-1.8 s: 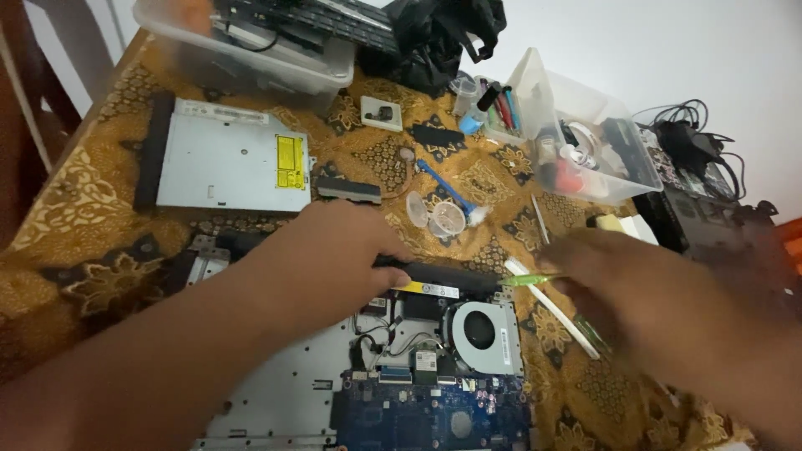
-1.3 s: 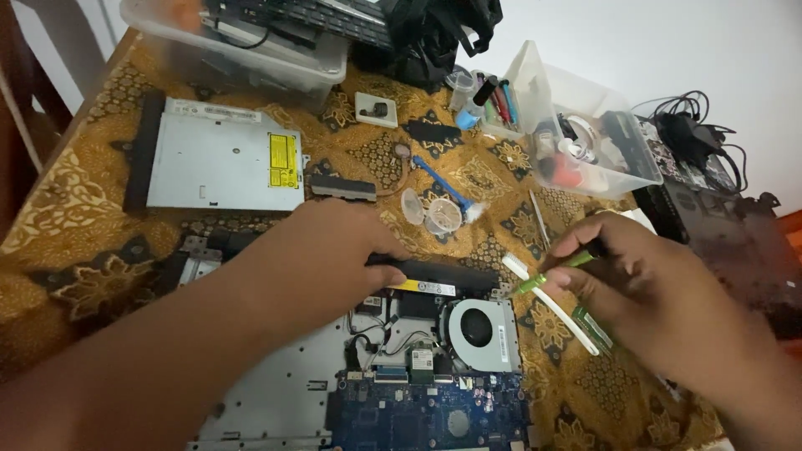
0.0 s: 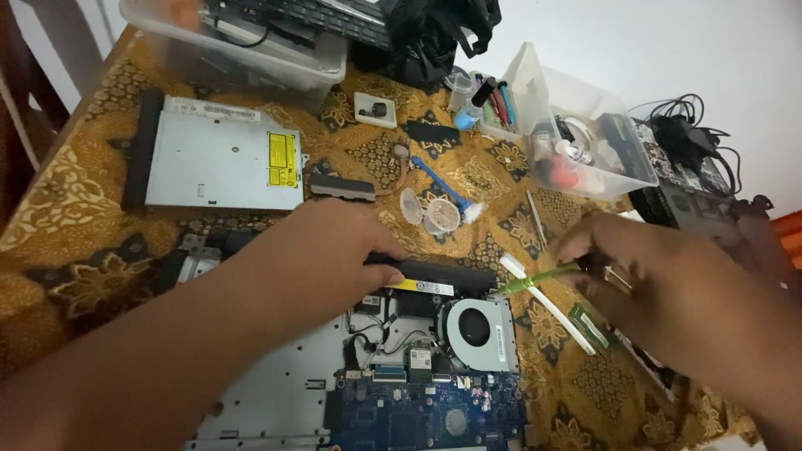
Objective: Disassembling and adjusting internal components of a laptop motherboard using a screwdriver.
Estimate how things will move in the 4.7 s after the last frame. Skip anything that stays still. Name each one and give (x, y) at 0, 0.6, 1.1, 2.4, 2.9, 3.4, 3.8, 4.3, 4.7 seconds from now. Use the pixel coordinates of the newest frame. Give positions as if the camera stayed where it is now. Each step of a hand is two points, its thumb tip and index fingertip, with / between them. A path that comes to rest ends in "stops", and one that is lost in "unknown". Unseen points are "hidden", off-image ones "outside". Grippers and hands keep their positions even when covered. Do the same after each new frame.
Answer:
green precision screwdriver: (549, 276) (511, 290) (505, 293) (494, 211) (530, 202) (582, 225) (578, 239) (542, 275) (534, 264)
left hand: (402, 275)/(403, 254) (401, 276)/(399, 260) (401, 277)/(399, 259) (404, 277)/(395, 268) (405, 276)/(399, 270) (404, 274)/(402, 273) (403, 272)/(405, 261) stops
right hand: (575, 297)/(559, 269) (610, 293)/(540, 285) (612, 296)/(526, 279) (488, 214)/(486, 214) (523, 212)/(520, 198) (588, 230)/(579, 220) (591, 243)/(590, 232) (540, 267)/(544, 278) (519, 257)/(525, 266)

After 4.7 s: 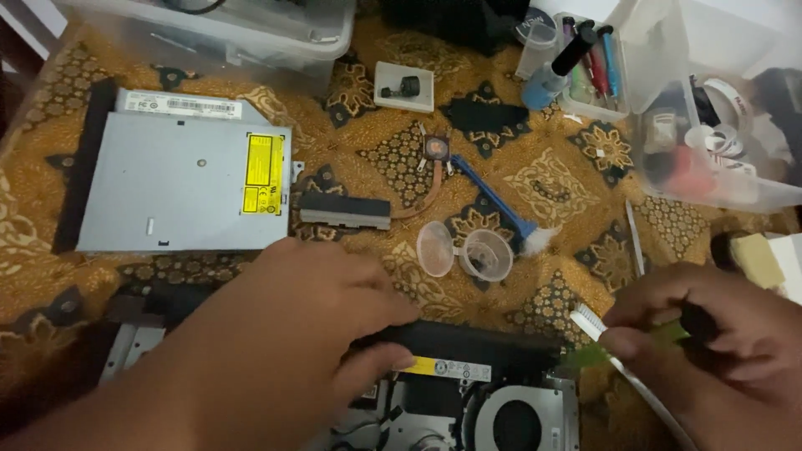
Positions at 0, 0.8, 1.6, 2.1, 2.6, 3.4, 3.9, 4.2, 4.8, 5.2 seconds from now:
green precision screwdriver: (627, 345) (624, 365) (577, 327) (600, 278) (568, 275) (609, 263) (651, 264) (633, 317) (588, 326) (589, 376)
left hand: (406, 354)/(422, 324) (408, 358)/(424, 324) (441, 378)/(438, 323) (408, 309)/(420, 303) (386, 293)/(384, 340) (396, 294)/(370, 347) (400, 295)/(406, 313) (450, 386)/(462, 315) (460, 417)/(461, 399) (444, 391)/(414, 412)
right hand: (602, 328)/(611, 341) (597, 342)/(600, 356) (602, 313)/(587, 308) (605, 275)/(606, 281) (559, 268)/(555, 284) (629, 249)/(630, 259) (692, 237)/(690, 250) (670, 283)/(657, 318) (631, 290)/(610, 315) (636, 361)/(620, 365)

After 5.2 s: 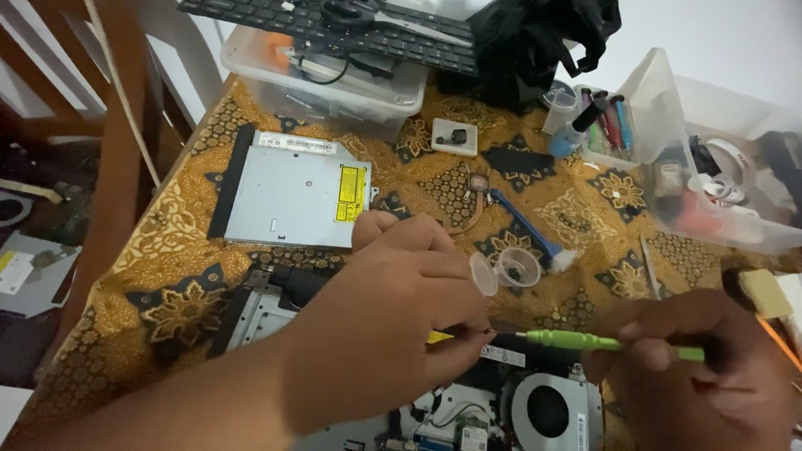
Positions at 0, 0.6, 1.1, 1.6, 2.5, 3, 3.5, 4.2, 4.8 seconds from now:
green precision screwdriver: (601, 343) (579, 347) (715, 377) (681, 371) (661, 372) (612, 370) (614, 385) (618, 390) (597, 378)
left hand: (494, 332)/(471, 347) (480, 320)/(450, 340) (476, 354)/(469, 331) (462, 356)/(470, 340) (467, 349)/(461, 351) (466, 342)/(443, 341) (448, 319)/(393, 344) (434, 303)/(394, 333) (441, 311)/(408, 347)
right hand: (635, 325)/(627, 338) (571, 360)/(573, 351) (696, 381)/(706, 375) (651, 362)/(650, 376) (640, 374)/(637, 384) (624, 353)/(671, 391) (646, 410)/(677, 359) (650, 437)/(636, 371) (702, 402)/(687, 428)

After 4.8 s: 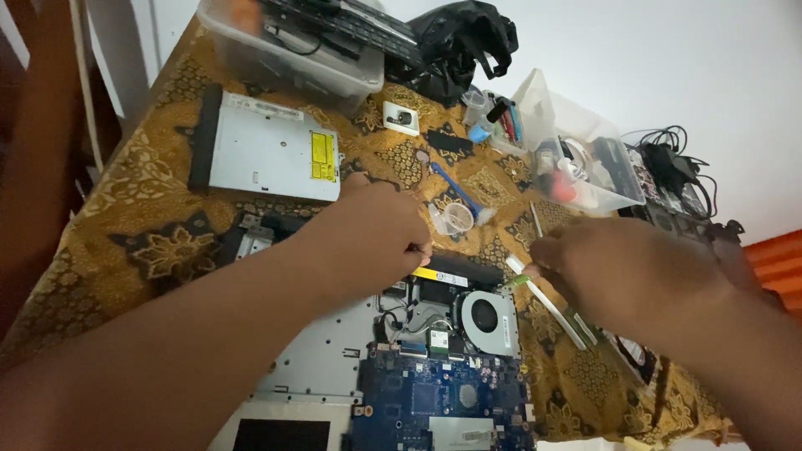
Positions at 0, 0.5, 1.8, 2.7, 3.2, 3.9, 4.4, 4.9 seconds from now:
green precision screwdriver: (524, 277) (530, 280) (518, 276) (534, 313) (532, 303) (520, 298) stops
left hand: (416, 245)/(393, 274) (420, 246)/(390, 273) (415, 247)/(394, 272) (427, 266)/(421, 263) (428, 268)/(425, 253) (429, 268)/(413, 266) (428, 268)/(423, 264) (431, 269)/(429, 257)
right hand: (581, 275)/(574, 294) (546, 290)/(561, 283) (602, 278)/(542, 273) (495, 348)/(495, 300) (498, 354)/(499, 291) (497, 350)/(500, 292) (499, 354)/(500, 309) (500, 352)/(498, 291)

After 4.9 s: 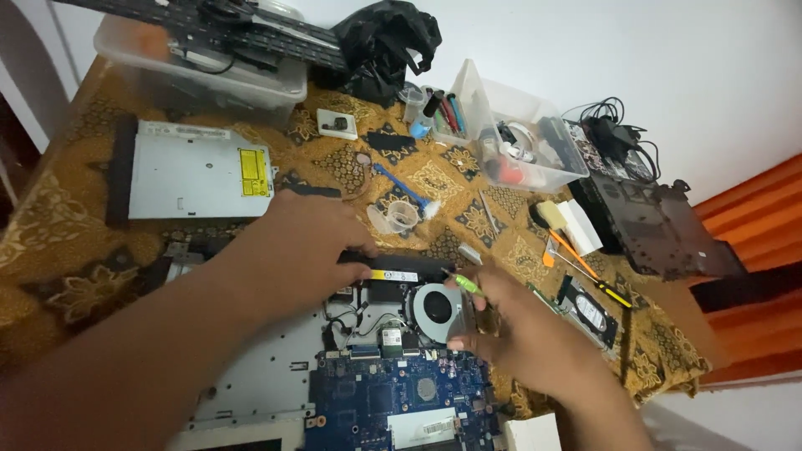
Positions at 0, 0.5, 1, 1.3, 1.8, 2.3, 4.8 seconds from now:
green precision screwdriver: (471, 287) (519, 305) (545, 319) (541, 322) stops
copper heat pipe heatsink with black fin block: (340, 194) (340, 194) (340, 194) (340, 194) (340, 194) (340, 194) (504, 350)
left hand: (370, 274)/(371, 262) (370, 279)/(373, 258) (393, 281)/(378, 265) (400, 284)/(365, 268) (227, 387)/(237, 310) (177, 430)/(175, 366) outside/(601, 393)
right hand: (455, 345)/(447, 284) (520, 313)/(516, 311) (537, 331)/(537, 312) (534, 332)/(531, 326) (564, 339)/(549, 328) (515, 320)/(521, 330) (471, 363)/(457, 342)

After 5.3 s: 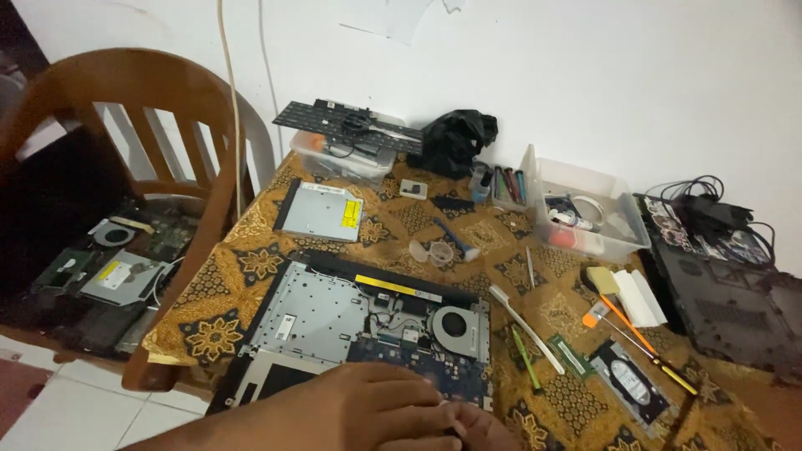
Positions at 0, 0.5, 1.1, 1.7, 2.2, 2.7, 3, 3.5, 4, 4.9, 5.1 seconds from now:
copper heat pipe heatsink with black fin block: (471, 395) (473, 426) (490, 392) (470, 383) (471, 382) (470, 381) (471, 382) (470, 380) (455, 376) stops
left hand: outside/(465, 435) (436, 423)/(465, 399) (368, 355)/(380, 331) (400, 385)/(403, 356) (407, 385)/(411, 367) (407, 384)/(412, 366) (408, 383)/(412, 367) (407, 385)/(413, 362) (406, 386)/(412, 354) (387, 362)/(400, 368) (391, 367)/(408, 357)

